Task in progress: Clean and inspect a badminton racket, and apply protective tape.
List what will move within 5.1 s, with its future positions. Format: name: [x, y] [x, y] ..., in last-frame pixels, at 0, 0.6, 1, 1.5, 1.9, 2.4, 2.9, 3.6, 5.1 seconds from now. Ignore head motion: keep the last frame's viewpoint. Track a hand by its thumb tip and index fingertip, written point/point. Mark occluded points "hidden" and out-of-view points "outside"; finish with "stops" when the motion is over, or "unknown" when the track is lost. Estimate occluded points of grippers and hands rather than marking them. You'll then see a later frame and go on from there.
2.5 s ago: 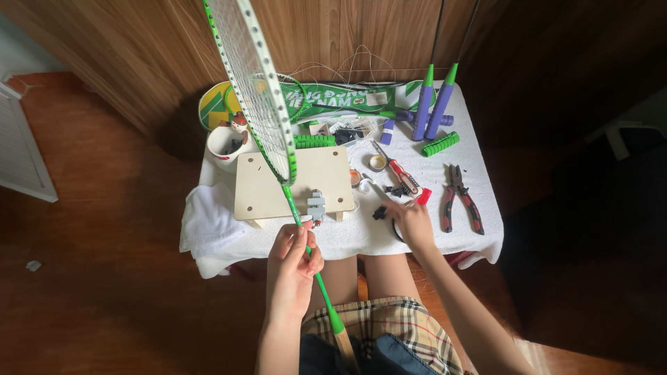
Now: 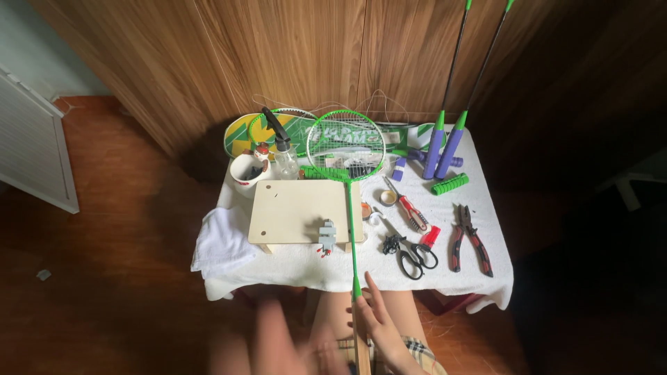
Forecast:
clear spray bottle with black trigger: [283, 154] [282, 167] [290, 137] [411, 187] [516, 290] [524, 316] [400, 308] [397, 314] [401, 321]
white folded cloth: [222, 242] [222, 242] [222, 242] [222, 242] [224, 242] [198, 231] [326, 203] [345, 217] [357, 234]
right hand: [362, 301]/[368, 275] [436, 309]/[431, 294] [367, 198]/[386, 164] [400, 180]/[407, 165] [509, 277]/[519, 244] [515, 300]/[540, 261] [382, 298]/[382, 260] [375, 307]/[375, 263] [377, 312]/[376, 271]

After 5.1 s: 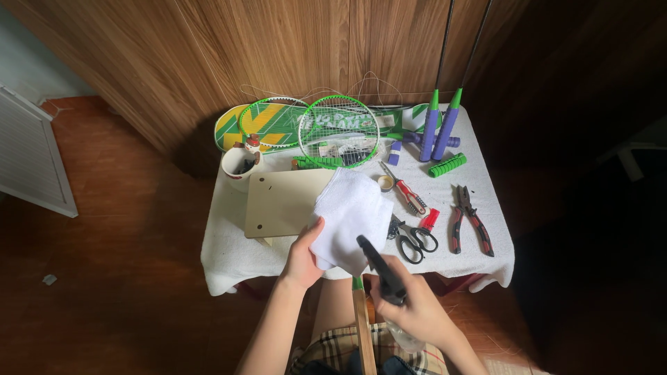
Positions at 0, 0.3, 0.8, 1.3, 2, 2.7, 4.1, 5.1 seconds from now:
green and white badminton racket with wooden handle: [341, 165] [341, 165] [341, 165] [341, 165] [341, 165] [341, 165] [340, 196] [341, 197]
clear spray bottle with black trigger: [398, 305] [447, 283] [495, 161] [500, 165] stops
white folded cloth: [352, 221] [322, 237] [210, 288] [249, 272] [263, 225] [257, 222] stops
red and black pliers: [467, 219] [467, 219] [467, 219] [467, 219] [467, 219] [469, 220] [382, 209] [377, 214]
left hand: [318, 221]/[333, 211] [284, 240]/[305, 226] [220, 275]/[245, 245] [209, 280]/[229, 247] [235, 228]/[251, 210] [336, 287]/[312, 268] [347, 325]/[337, 334] [340, 327]/[339, 332]
right hand: [374, 298]/[372, 257] [444, 269]/[441, 257] [491, 139]/[535, 124] [516, 169]/[569, 155] [421, 280]/[420, 254] [465, 234]/[475, 232] [391, 213]/[388, 228] [389, 219]/[377, 230]

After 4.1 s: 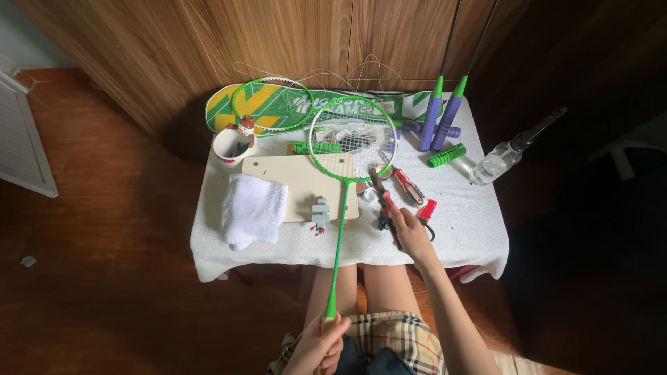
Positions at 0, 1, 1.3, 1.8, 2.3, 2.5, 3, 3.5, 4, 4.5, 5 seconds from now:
green and white badminton racket with wooden handle: [346, 189] [345, 190] [343, 146] [347, 168] [346, 184] [344, 189] [340, 192] [337, 195] [344, 193] [354, 179] [351, 200]
red and black pliers: [387, 203] [380, 208] [399, 207] [408, 198] [405, 186] [406, 185] [402, 190] [400, 191] [406, 192] [453, 193] [459, 162]
left hand: [346, 319]/[336, 327] [339, 321]/[338, 326] [329, 307]/[336, 310] [338, 308]/[331, 311] [335, 314]/[328, 318] [338, 318]/[330, 318] [333, 321]/[326, 316] [331, 330]/[329, 332] [334, 325]/[331, 318] [335, 321]/[322, 315] [343, 315]/[350, 325]
right hand: [394, 206]/[389, 222] [391, 212]/[378, 222] [415, 219]/[396, 218] [421, 208]/[414, 228] [414, 187]/[406, 204] [413, 186]/[407, 195] [409, 189]/[407, 198] [408, 191]/[402, 208] [419, 194]/[408, 206] [475, 199]/[455, 203] [470, 163]/[466, 191]

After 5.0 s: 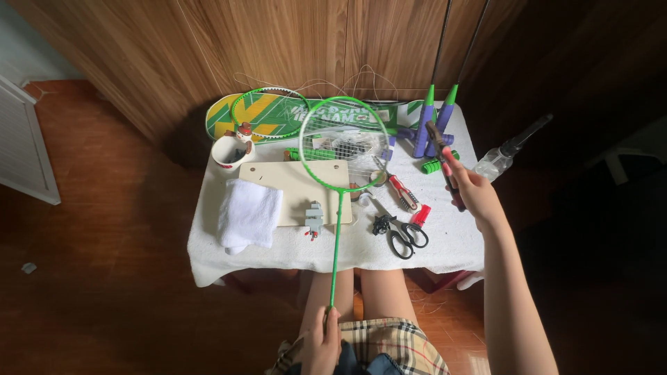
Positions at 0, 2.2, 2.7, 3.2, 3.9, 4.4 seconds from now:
green and white badminton racket with wooden handle: [341, 198] hidden [353, 165] [331, 199] [337, 198] [337, 202]
red and black pliers: [446, 161] [457, 213] stops
right hand: [455, 161]/[452, 189] [316, 139]/[310, 122] [412, 46]/[415, 17] [326, 138]/[321, 114] [319, 154]/[314, 134] [320, 154]/[314, 136]

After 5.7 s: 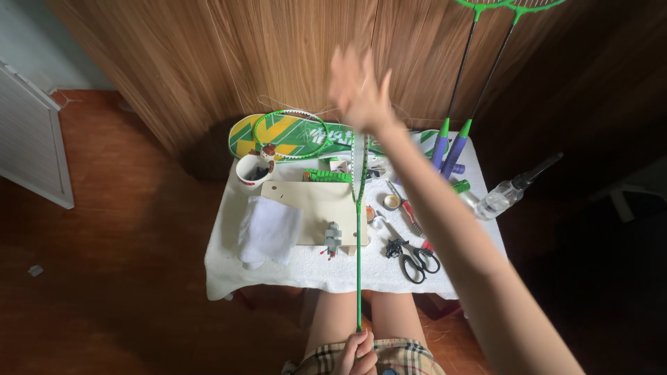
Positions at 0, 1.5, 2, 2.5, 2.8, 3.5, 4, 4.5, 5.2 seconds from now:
green and white badminton racket with wooden handle: [359, 208] [346, 184] [360, 203] [349, 206] [360, 206] [378, 205] [385, 210] [392, 188] [357, 172]
left hand: [364, 333]/[361, 352] [348, 312]/[353, 319] [358, 318]/[363, 328] [349, 336]/[357, 337] [357, 321]/[365, 321] [372, 326]/[371, 324] [375, 332]/[380, 344] [375, 337]/[375, 328] [360, 333]/[348, 359]
right hand: [339, 82]/[340, 47] outside [365, 48]/[375, 13] [347, 68]/[359, 27] [346, 70]/[357, 28] [392, 268]/[376, 254] [385, 242]/[370, 250] [393, 220]/[376, 223] [384, 272]/[374, 257]

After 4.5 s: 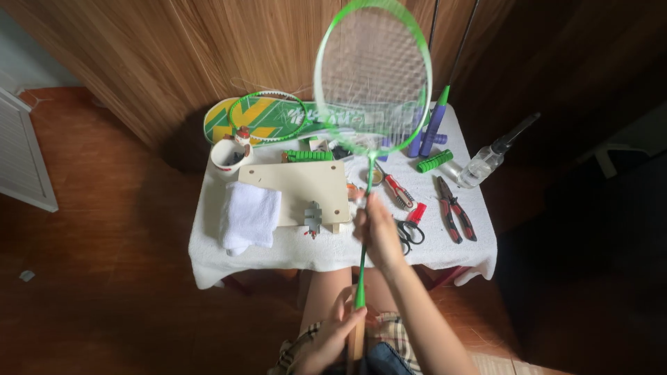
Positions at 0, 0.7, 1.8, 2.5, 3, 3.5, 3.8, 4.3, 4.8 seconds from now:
green and white badminton racket with wooden handle: [372, 162] [337, 150] [335, 159] [339, 166] [336, 159] [338, 160] [339, 159] [337, 161] [342, 155]
red and black pliers: [452, 207] [452, 207] [452, 206] [384, 180] [365, 168] [366, 170] [365, 170] [365, 171] [370, 168]
left hand: [365, 309]/[364, 301] [351, 307]/[341, 332] [348, 301]/[351, 298] [349, 315]/[342, 308] [346, 297]/[338, 292] [340, 295]/[337, 292] [337, 293]/[333, 306] [337, 298]/[331, 310] [332, 292]/[332, 300]
right hand: [374, 194]/[358, 198] [369, 246]/[360, 233] [450, 222]/[465, 221] [391, 182]/[393, 193] [373, 169]/[377, 175] [369, 164]/[373, 170] [367, 165]/[380, 182] [368, 165]/[377, 182] [374, 164]/[374, 172]

